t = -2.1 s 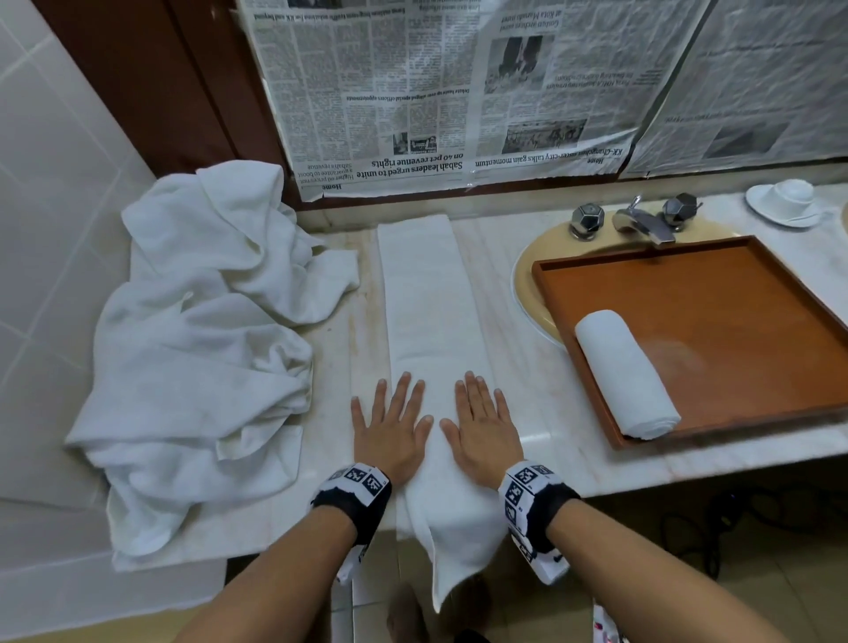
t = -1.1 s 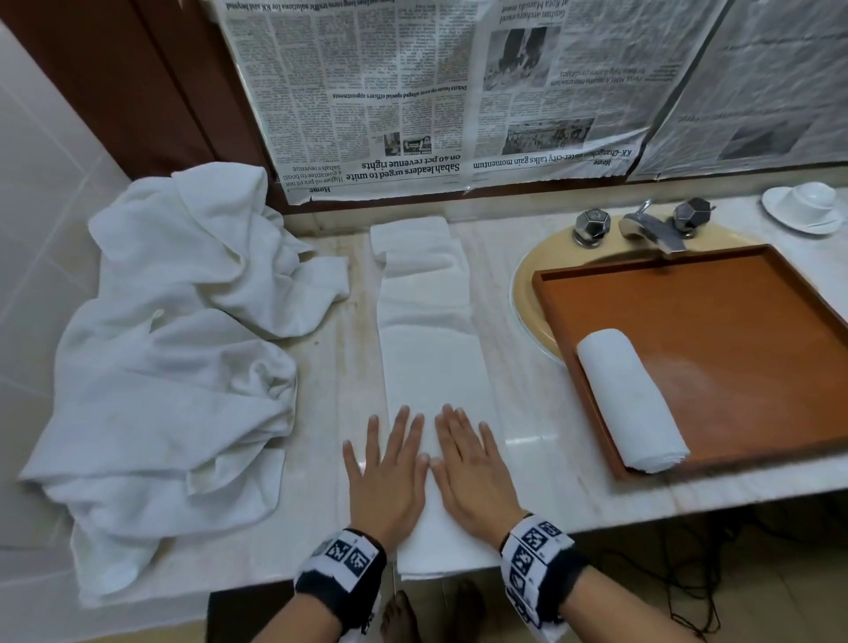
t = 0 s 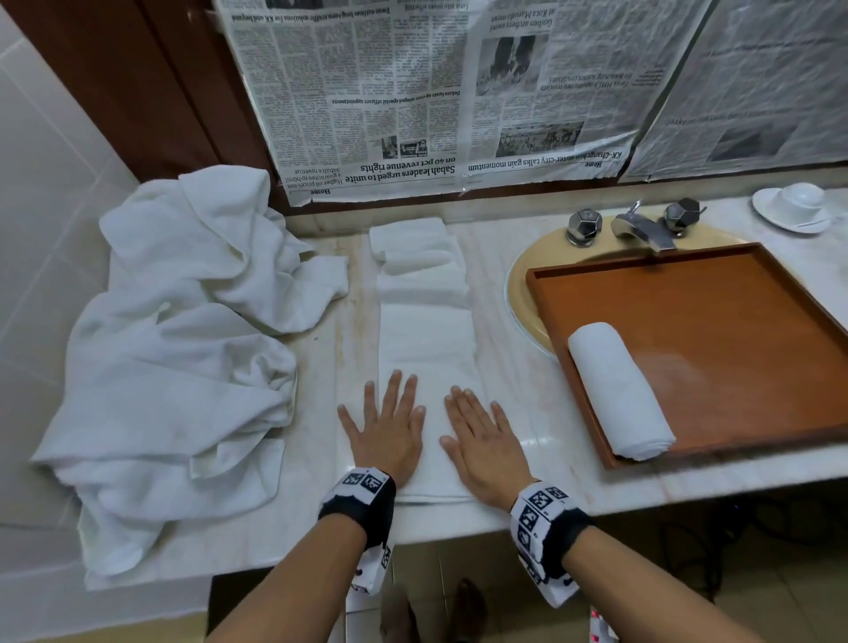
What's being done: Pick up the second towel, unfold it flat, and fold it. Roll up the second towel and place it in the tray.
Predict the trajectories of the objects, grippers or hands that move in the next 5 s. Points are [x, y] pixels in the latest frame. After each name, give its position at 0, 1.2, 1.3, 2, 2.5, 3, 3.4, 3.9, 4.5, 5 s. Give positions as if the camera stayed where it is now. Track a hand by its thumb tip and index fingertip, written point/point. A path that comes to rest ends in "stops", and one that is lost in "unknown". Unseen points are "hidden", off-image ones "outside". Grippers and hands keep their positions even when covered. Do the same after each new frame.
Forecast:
left hand: [417, 407]/[409, 376] [414, 478]/[412, 481] [410, 470]/[410, 474] [417, 489]/[418, 477] [410, 464]/[407, 455] [433, 499]/[421, 484] [416, 487]/[420, 472] [410, 462]/[411, 455] [427, 479]/[417, 461] [423, 466]/[411, 471]
right hand: [448, 437]/[451, 400] [485, 466]/[476, 456] [484, 466]/[474, 453] [479, 463]/[476, 461] [480, 469]/[474, 453] [497, 483]/[483, 472] [474, 478]/[474, 465] [476, 454]/[472, 444] [478, 468]/[475, 451] [482, 473]/[478, 464]

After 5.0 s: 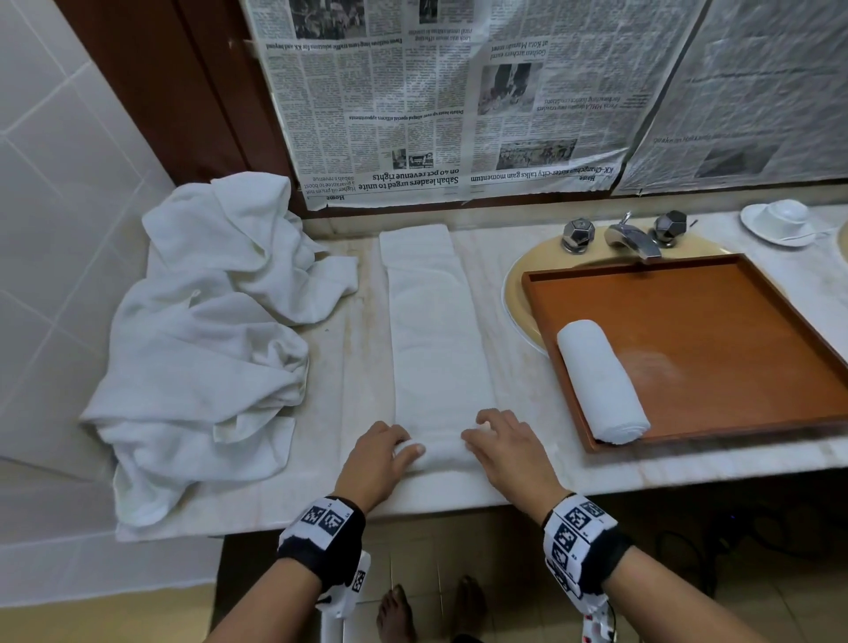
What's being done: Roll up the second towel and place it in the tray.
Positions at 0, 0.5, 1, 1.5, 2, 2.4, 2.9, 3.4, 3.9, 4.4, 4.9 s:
white hand towel: [436, 351] [434, 351] [434, 352] [437, 356] [437, 358] [437, 365] [439, 365] [441, 369] [438, 370] [441, 375] [445, 379]
left hand: [419, 444]/[409, 449] [427, 443]/[425, 435] [428, 444]/[421, 440] [430, 463]/[427, 445] [439, 454]/[436, 431] [440, 454]/[436, 446] [444, 476]/[427, 437] [443, 480]/[427, 446] [442, 465]/[430, 437] [436, 465]/[432, 447] [447, 464]/[440, 439]
right hand: [474, 453]/[470, 444] [461, 451]/[462, 434] [464, 462]/[463, 442] [461, 448]/[464, 436] [470, 429]/[465, 426] [462, 471]/[466, 451] [457, 443]/[467, 438] [469, 439]/[471, 442] [463, 480]/[465, 450] [464, 445]/[465, 426] [451, 467]/[465, 452]

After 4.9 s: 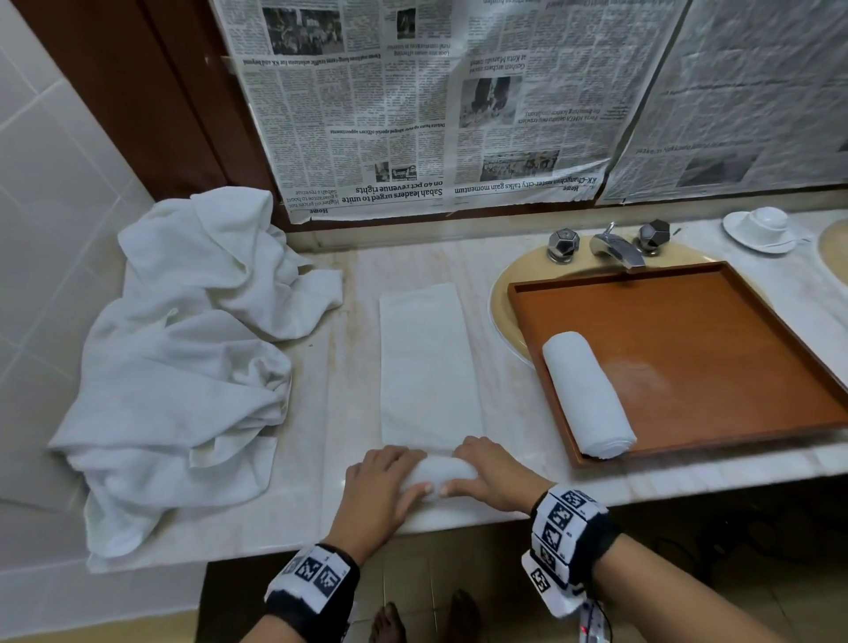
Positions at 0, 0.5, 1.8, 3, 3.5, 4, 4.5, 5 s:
white hand towel: [429, 395] [428, 400] [433, 403] [438, 421] [437, 429] [441, 436] stops
left hand: [431, 484]/[426, 457] [427, 470]/[426, 445] [419, 484]/[407, 447] [435, 495]/[428, 445] [444, 504]/[430, 443] [428, 482]/[424, 439] [415, 488]/[424, 446] [443, 485]/[430, 433]
right hand: [436, 487]/[451, 470] [443, 503]/[450, 467] [436, 473]/[454, 441] [434, 485]/[450, 451] [439, 499]/[453, 450] [460, 490]/[467, 447] [467, 485]/[473, 438] [463, 473]/[466, 433]

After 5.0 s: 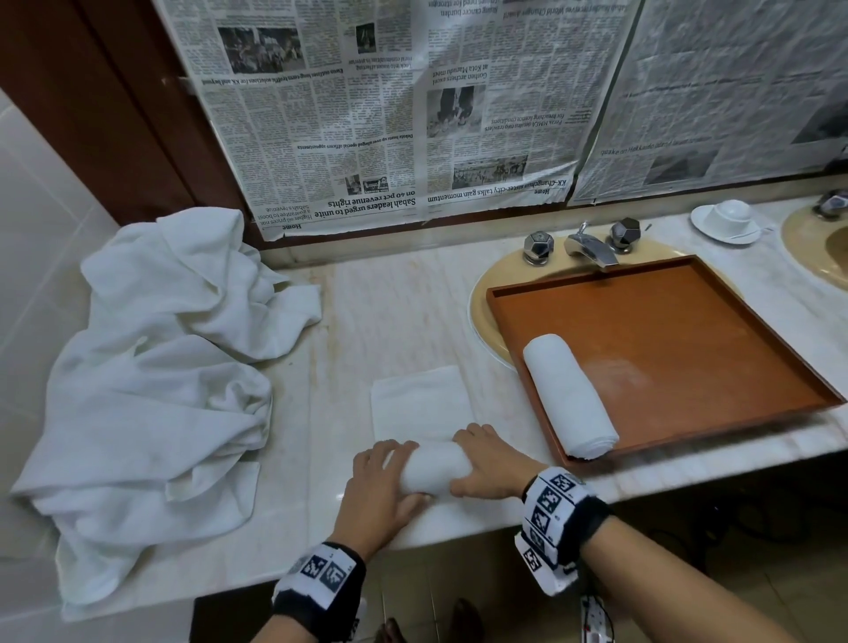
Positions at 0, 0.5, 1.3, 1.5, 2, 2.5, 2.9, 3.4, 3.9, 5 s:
white hand towel: [428, 445] [429, 444] [428, 454] [423, 448] [420, 440] [423, 430] [422, 425] [423, 469] [456, 478] [615, 370]
left hand: [431, 499]/[416, 446] [435, 488]/[417, 434] [427, 497]/[405, 440] [418, 488]/[406, 440] [418, 466]/[412, 419] [422, 462]/[411, 403] [413, 450]/[405, 402] [411, 469]/[392, 433] [434, 473]/[438, 426] [610, 350]/[625, 329]
right hand: [450, 485]/[452, 443] [433, 479]/[452, 459] [445, 492]/[450, 444] [433, 490]/[441, 441] [433, 457]/[444, 423] [433, 451]/[430, 400] [424, 446]/[440, 415] [418, 488]/[435, 474] [461, 504]/[463, 463] [632, 388]/[634, 361]

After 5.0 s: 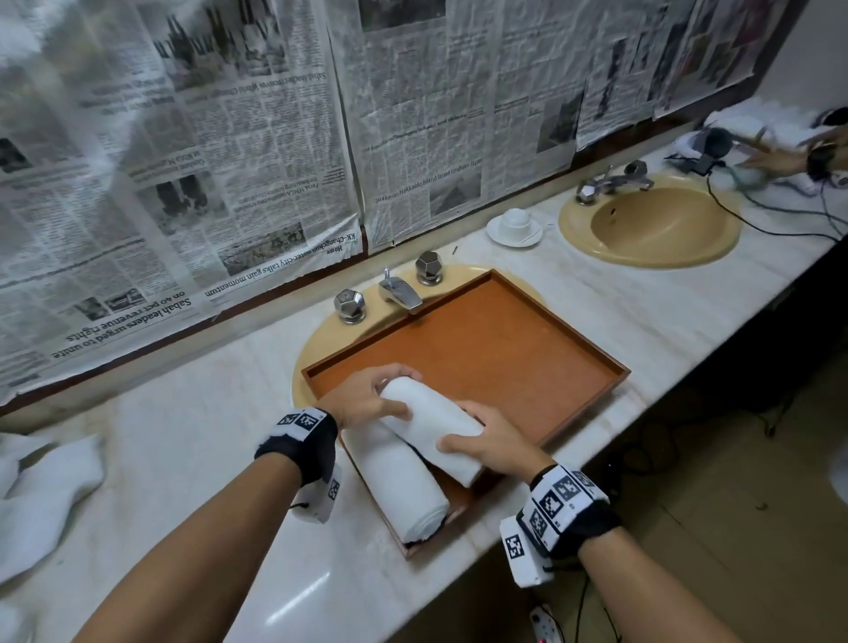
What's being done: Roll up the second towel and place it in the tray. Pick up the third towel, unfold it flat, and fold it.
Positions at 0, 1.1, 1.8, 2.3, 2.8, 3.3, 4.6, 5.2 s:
left hand: [409, 415]/[423, 384] [418, 394]/[418, 382] [393, 396]/[394, 386] [368, 408]/[367, 393] [234, 523]/[236, 491] outside outside outside
right hand: [441, 447]/[442, 412] [437, 465]/[451, 432] [435, 461]/[447, 435] [426, 470]/[449, 413] [307, 521]/[335, 444] outside/[20, 606] outside outside/[138, 608]

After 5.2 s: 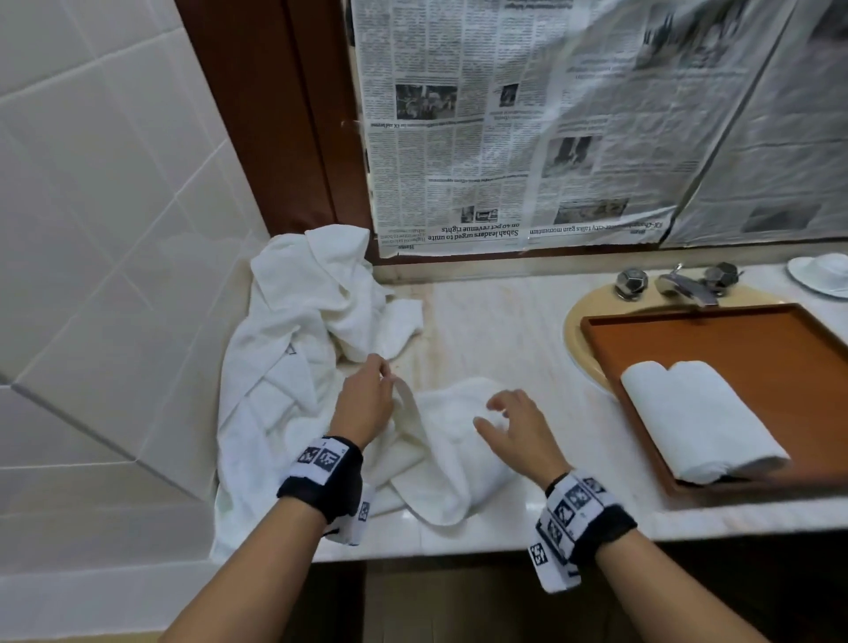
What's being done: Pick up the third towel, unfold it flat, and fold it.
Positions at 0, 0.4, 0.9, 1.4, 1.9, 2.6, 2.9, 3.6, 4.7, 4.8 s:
white hand towel: [437, 448] [429, 440] [431, 439] [511, 452] [448, 478] [447, 475] [443, 469] [487, 468] [534, 633] [545, 630]
left hand: [392, 379]/[389, 381] [445, 490]/[457, 467] [483, 463]/[487, 468] [457, 420]/[466, 428] [510, 508]/[493, 470] [508, 538]/[505, 534] [509, 488]/[506, 488] [465, 451]/[462, 452] [505, 544]/[500, 563] [473, 526]/[469, 548]
right hand: [475, 422]/[487, 409] [512, 453]/[518, 428] [531, 439]/[537, 419] [585, 396]/[591, 417] [539, 469]/[550, 428] [538, 501]/[527, 468] [547, 470]/[549, 466] [581, 442]/[588, 452] [618, 557]/[621, 556] [637, 535]/[640, 537]

